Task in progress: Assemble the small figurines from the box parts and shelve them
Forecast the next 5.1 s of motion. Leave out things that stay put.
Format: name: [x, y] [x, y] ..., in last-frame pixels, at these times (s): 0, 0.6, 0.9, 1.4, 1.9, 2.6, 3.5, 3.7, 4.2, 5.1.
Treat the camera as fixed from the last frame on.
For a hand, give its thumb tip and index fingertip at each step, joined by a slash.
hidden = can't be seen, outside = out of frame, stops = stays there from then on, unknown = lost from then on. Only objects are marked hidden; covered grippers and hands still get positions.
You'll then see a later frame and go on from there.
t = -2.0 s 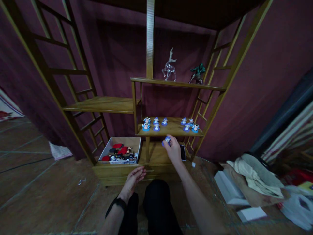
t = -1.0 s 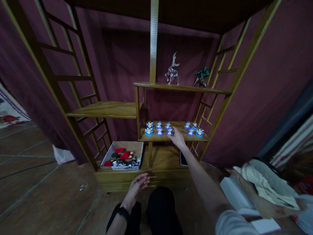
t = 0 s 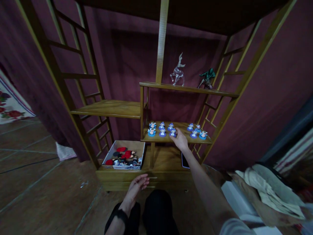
small white and purple figurine: hidden hidden hidden hidden hidden hidden [122, 159] [126, 153] [134, 157] [136, 151]
left hand: [147, 178]/[147, 175] [132, 178]/[130, 175] [121, 159]/[118, 156] [109, 157]/[108, 156] [100, 158]/[98, 157] [96, 159]/[93, 157] [97, 158]/[94, 157] [98, 157]/[96, 156] [103, 156]/[101, 154] [114, 158]/[112, 157]
right hand: [172, 136]/[176, 128] [157, 167]/[154, 166] [141, 162]/[138, 164] [133, 157]/[131, 157] [132, 153]/[129, 152] [130, 152]/[128, 153] [123, 160]/[120, 159] [125, 155]/[124, 152] [133, 156]/[135, 155] [134, 152]/[136, 150]

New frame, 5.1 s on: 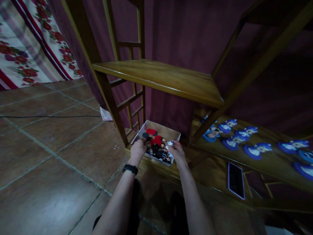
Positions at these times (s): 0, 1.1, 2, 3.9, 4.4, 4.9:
left hand: [144, 143]/[142, 142] [157, 142]/[156, 139] [140, 136]/[140, 136] [159, 152]/[159, 151] [160, 152]/[161, 151] [160, 148]/[160, 146]

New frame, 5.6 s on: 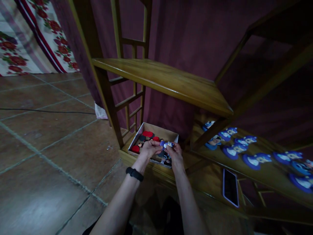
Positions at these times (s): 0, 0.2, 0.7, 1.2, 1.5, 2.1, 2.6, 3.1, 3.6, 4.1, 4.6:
left hand: [165, 148]/[163, 146] [166, 148]/[163, 146] [166, 146]/[164, 145] [165, 148]/[165, 145] [163, 148]/[164, 146] [160, 149]/[162, 147] [160, 152]/[161, 150] [162, 146]/[160, 145] stops
right hand: [168, 146]/[171, 144] [168, 145]/[171, 143] [168, 145]/[171, 142] [168, 146]/[171, 142] [166, 146]/[169, 142] [164, 147]/[167, 143] [163, 150]/[166, 145] [164, 149]/[165, 144] [165, 149]/[163, 145] [166, 147]/[166, 143] [166, 149]/[163, 145]

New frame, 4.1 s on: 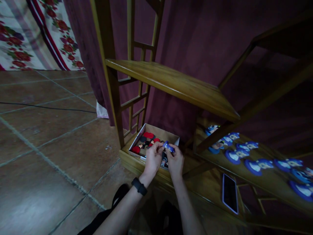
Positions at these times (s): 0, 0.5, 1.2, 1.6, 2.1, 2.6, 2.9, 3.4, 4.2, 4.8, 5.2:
small white and purple figurine: [170, 149] [168, 150] [165, 173] outside outside outside outside [181, 221] [179, 224] [182, 229] [181, 231]
round purple figurine base: [166, 145] [164, 145] [166, 168] outside outside outside outside [180, 230] outside outside outside
left hand: [165, 148]/[166, 147] [165, 149]/[164, 148] [165, 174]/[164, 166] outside outside outside outside [182, 234]/[179, 225] [181, 234]/[179, 231] outside outside/[181, 234]
right hand: [168, 149]/[168, 146] [168, 151]/[165, 147] [174, 174]/[171, 165] outside outside outside outside [179, 232]/[176, 219] [179, 230]/[176, 225] outside/[177, 228] outside/[177, 234]

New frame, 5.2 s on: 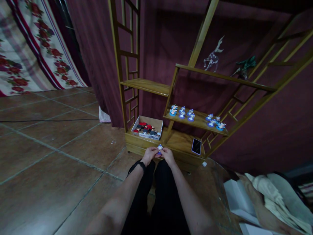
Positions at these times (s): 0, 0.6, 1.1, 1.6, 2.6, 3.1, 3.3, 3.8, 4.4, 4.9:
round purple figurine base: [160, 153] [160, 153] [160, 153] [160, 153] [159, 151] [159, 152] [159, 150] stops

